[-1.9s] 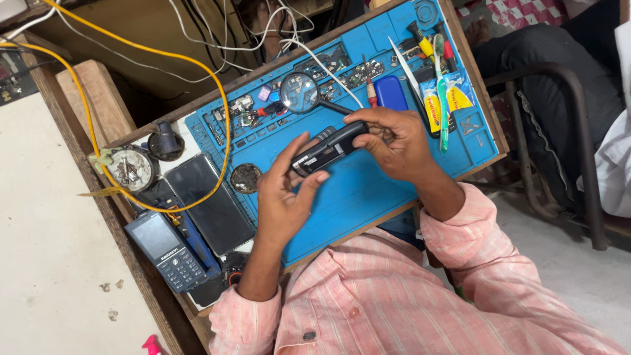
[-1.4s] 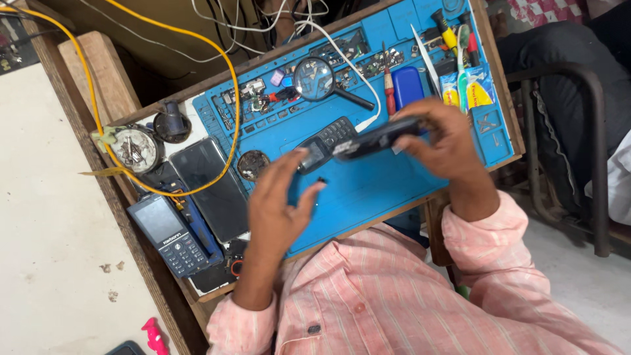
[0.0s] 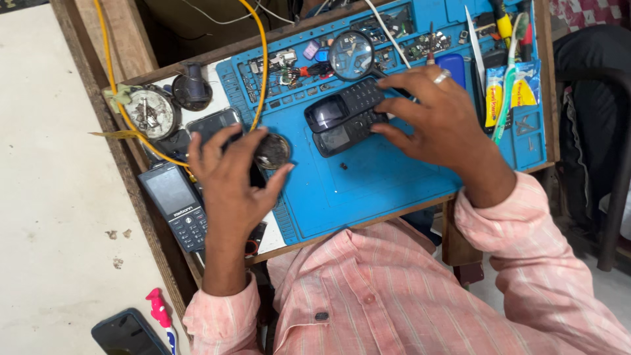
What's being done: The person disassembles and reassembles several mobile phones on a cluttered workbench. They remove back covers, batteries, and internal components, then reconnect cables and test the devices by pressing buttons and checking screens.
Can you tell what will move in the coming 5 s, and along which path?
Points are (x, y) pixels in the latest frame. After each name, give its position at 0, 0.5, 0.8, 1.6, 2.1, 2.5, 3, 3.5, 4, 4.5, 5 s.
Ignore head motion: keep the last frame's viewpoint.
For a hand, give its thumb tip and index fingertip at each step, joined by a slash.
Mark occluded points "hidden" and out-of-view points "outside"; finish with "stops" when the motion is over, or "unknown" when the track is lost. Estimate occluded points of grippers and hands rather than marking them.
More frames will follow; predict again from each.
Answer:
black keypad phone: (349, 133) (349, 133) (352, 134) (349, 157) (348, 156) (353, 154) (347, 156) (352, 155) (333, 146) (329, 146) (326, 146)
small round tin: (271, 151) (219, 92) (228, 88) stops
white charging cable: (388, 35) (388, 35) (388, 35) (388, 35) (388, 35) (388, 35) (388, 35) (395, 59) (386, 59) (384, 62) (390, 65)
left hand: (289, 163)/(258, 127) (239, 112)/(213, 78) (337, 156)/(316, 135) (333, 182)/(319, 164) (343, 188)/(349, 178) (326, 175)/(334, 172) (289, 104)/(287, 96) (346, 195)/(331, 154) (324, 163)/(298, 123) (331, 165)/(300, 121) (333, 162)/(302, 123)
right hand: (375, 128)/(385, 109) (385, 133)/(386, 101) (376, 145)/(377, 109) (375, 166)/(364, 150) (370, 167)/(362, 148) (373, 167)/(362, 147) (366, 166)/(360, 146) (387, 158)/(387, 141) (376, 149)/(384, 139) (372, 151)/(378, 147) (371, 153)/(376, 149)

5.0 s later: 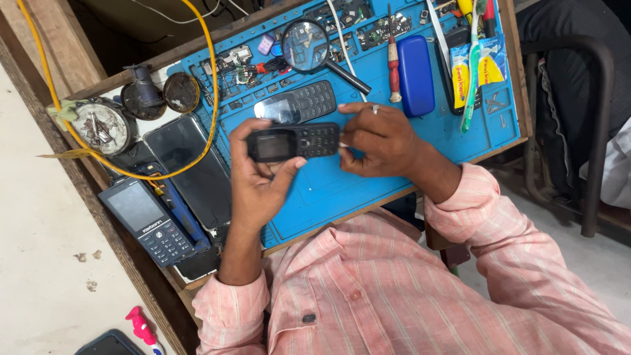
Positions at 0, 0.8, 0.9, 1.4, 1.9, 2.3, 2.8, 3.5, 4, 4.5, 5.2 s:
black keypad phone: (294, 143) (293, 147) (298, 145) (317, 155) (311, 147) (301, 150) stops
blue-backed keypad phone: (415, 76) (415, 76) (415, 76) (415, 76) (415, 76) (415, 76) (447, 103) (365, 119) (315, 119) (259, 120) (315, 100)
magnifying glass: (308, 47) (308, 47) (308, 47) (346, 22) (422, 8) (414, 10) stops
white charging cable: (345, 54) (349, 44) (355, 38) (345, 42) stops
left hand: (302, 159)/(264, 122) (302, 164)/(262, 130) (304, 166)/(271, 129) (318, 178)/(296, 141) (306, 160)/(289, 140) (311, 171)/(292, 142) (298, 168)/(288, 141) (281, 178)/(259, 147) (291, 186)/(274, 154) (271, 143)/(213, 112) (286, 147)/(258, 120)
right hand: (339, 145)/(342, 142) (341, 156)/(348, 145) (349, 144)/(358, 123) (386, 76)/(396, 50) (420, 72)/(455, 59) (422, 120)/(452, 75) (462, 127)/(452, 99) (353, 110)/(341, 95) (308, 109)/(290, 85) (308, 138)/(290, 106) (339, 75)/(327, 69)

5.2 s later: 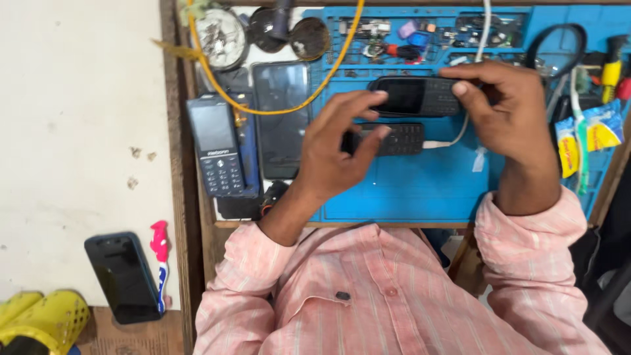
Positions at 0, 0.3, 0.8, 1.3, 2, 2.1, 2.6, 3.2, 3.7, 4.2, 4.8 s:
black keypad phone: (387, 139) (387, 139) (387, 139) (387, 139) (387, 139) (387, 139) (387, 139) (387, 139) (405, 161) (557, 52) (383, 100)
blue-backed keypad phone: (416, 97) (401, 76) (384, 100) (400, 97) (401, 102) (395, 100) (370, 94) (381, 98) (374, 96) (412, 106) (418, 100)
blue back cover: hidden (398, 76) (371, 101) (375, 100) (368, 102) (364, 100) (455, 78) stops
black back cover: hidden hidden hidden hidden hidden hidden hidden hidden hidden (548, 53) (375, 100)
white charging cable: (483, 44) (483, 44) (483, 44) (483, 44) (483, 44) (483, 44) (483, 44) (483, 44) (498, 36) (485, 45) (514, 36)
left hand: (380, 128)/(374, 91) (392, 128)/(326, 57) (375, 119)/(314, 46) (380, 124)/(322, 51) (387, 126)/(333, 50) (385, 126)/(332, 49) (351, 92)/(343, 39) (309, 97)/(351, 39) (295, 100)/(347, 40) (403, 121)/(403, 76) (387, 124)/(373, 64)
right hand: (455, 83)/(447, 72) (417, 111)/(441, 96) (397, 142)/(400, 115) (402, 144)/(392, 109) (396, 149)/(389, 103) (392, 146)/(389, 99) (500, 99)/(484, 62) (403, 167)/(408, 125) (413, 175)/(412, 140) (584, 81)/(529, 65) (418, 127)/(424, 92)

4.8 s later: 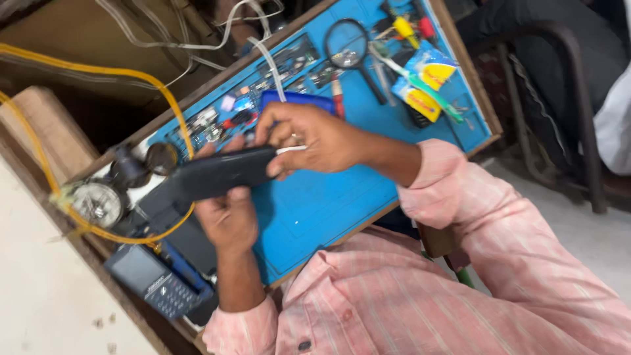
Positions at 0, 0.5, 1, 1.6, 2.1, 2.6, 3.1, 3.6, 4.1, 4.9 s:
black keypad phone: (225, 173) (215, 177) (198, 180) (247, 164) (254, 159) (259, 166) (260, 170) (274, 175) (264, 169) (258, 169)
blue-backed keypad phone: (232, 171) (212, 182) stops
black back cover: (225, 173) (215, 177) (198, 180) (249, 163) (254, 155) (259, 141) (333, 150) (319, 142) stops
phone battery: hidden hidden hidden hidden hidden (264, 173) (261, 178) (281, 186) (286, 198) (336, 149)
white charging cable: (275, 74) (286, 86) (309, 74) (309, 62) stops
left hand: (235, 190)/(208, 148) (220, 179)/(185, 147) (210, 193)/(167, 156) (265, 177)/(187, 148) (288, 177)/(192, 144) (286, 184)/(214, 135) (255, 180)/(240, 127) (233, 210)/(254, 130) (214, 202)/(250, 131) (196, 206)/(246, 131)
right hand: (272, 170)/(259, 141) (278, 161)/(278, 155) (313, 151)/(310, 140) (299, 185)/(274, 164) (298, 177)/(261, 155) (312, 166)/(275, 141) (339, 158)/(326, 141) (293, 208)/(276, 166) (297, 214)/(301, 198) (336, 149)/(334, 136)

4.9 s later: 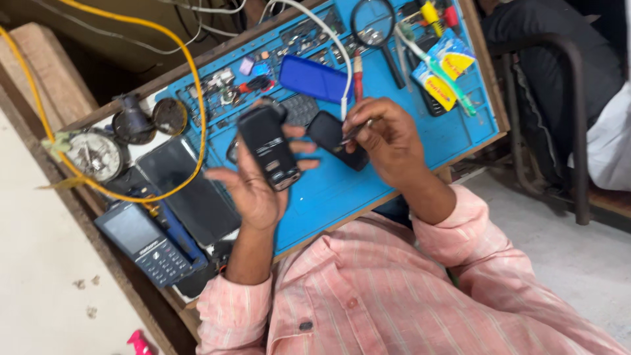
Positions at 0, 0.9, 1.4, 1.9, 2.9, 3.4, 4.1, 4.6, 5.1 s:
black keypad phone: (268, 147) (274, 149) (306, 143) (313, 146) (319, 154) (316, 142) (316, 145) (299, 175) (286, 166)
phone battery: (356, 132) (282, 163) hidden hidden hidden hidden hidden hidden (292, 174)
green and white toothbrush: (436, 69) (436, 69) (436, 69) (436, 69) (448, 58) (432, 68) (393, 85) stops
yellow and black screwdriver: (430, 13) (430, 13) (430, 13) (430, 13) (430, 13) (430, 13) (428, 19) (480, 26) hidden
left hand: (206, 177)/(261, 105) (206, 177)/(263, 106) (300, 153)/(262, 105) (315, 154)/(285, 111) (307, 151)/(292, 116) (316, 157)/(281, 108) (317, 161)/(285, 111) (303, 170)/(293, 117) (268, 153)/(291, 107)
right hand: (356, 132)/(355, 119) (296, 203)/(280, 149) (327, 185)/(324, 145) (350, 155)/(345, 138) (451, 89)/(464, 73) (424, 104)/(438, 90) (431, 25)/(443, 23) outside (453, 16)/(456, 30)

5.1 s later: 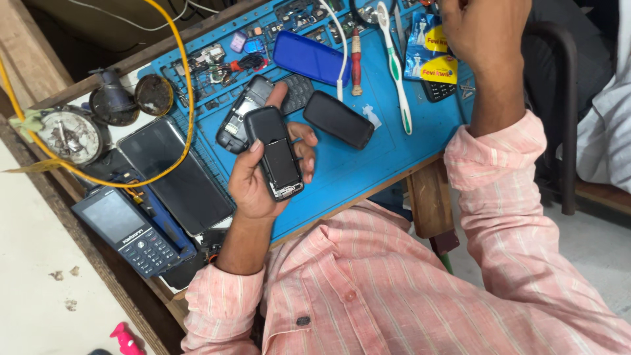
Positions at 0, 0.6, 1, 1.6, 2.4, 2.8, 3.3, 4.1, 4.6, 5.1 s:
black keypad phone: (274, 154) (298, 142) (310, 135) (292, 137) (337, 179) (288, 157) (284, 177) stops
blue-backed keypad phone: (243, 113) (243, 113) (243, 113) (243, 113) (243, 113) (243, 113) (241, 103) (223, 110) (241, 114) (240, 118)
phone battery: (281, 163) hidden hidden hidden (345, 178) (365, 142) (367, 130) (342, 109) (257, 138) (247, 133)
left hand: (255, 139)/(279, 89) (330, 155)/(279, 92) (318, 159)/(276, 92) (303, 149)/(257, 95) (336, 189)/(330, 153) (306, 167)/(276, 126) (258, 132)/(216, 93) (262, 136)/(221, 91) (274, 164)/(218, 83) (245, 148)/(234, 93)
right hand: outside/(456, 9) outside/(449, 11) outside/(456, 6) outside/(471, 18) (356, 161)/(326, 156) (356, 137)/(346, 125) (363, 124)/(354, 107) (341, 115)/(349, 76) (279, 152)/(245, 120) (270, 158)/(251, 125)

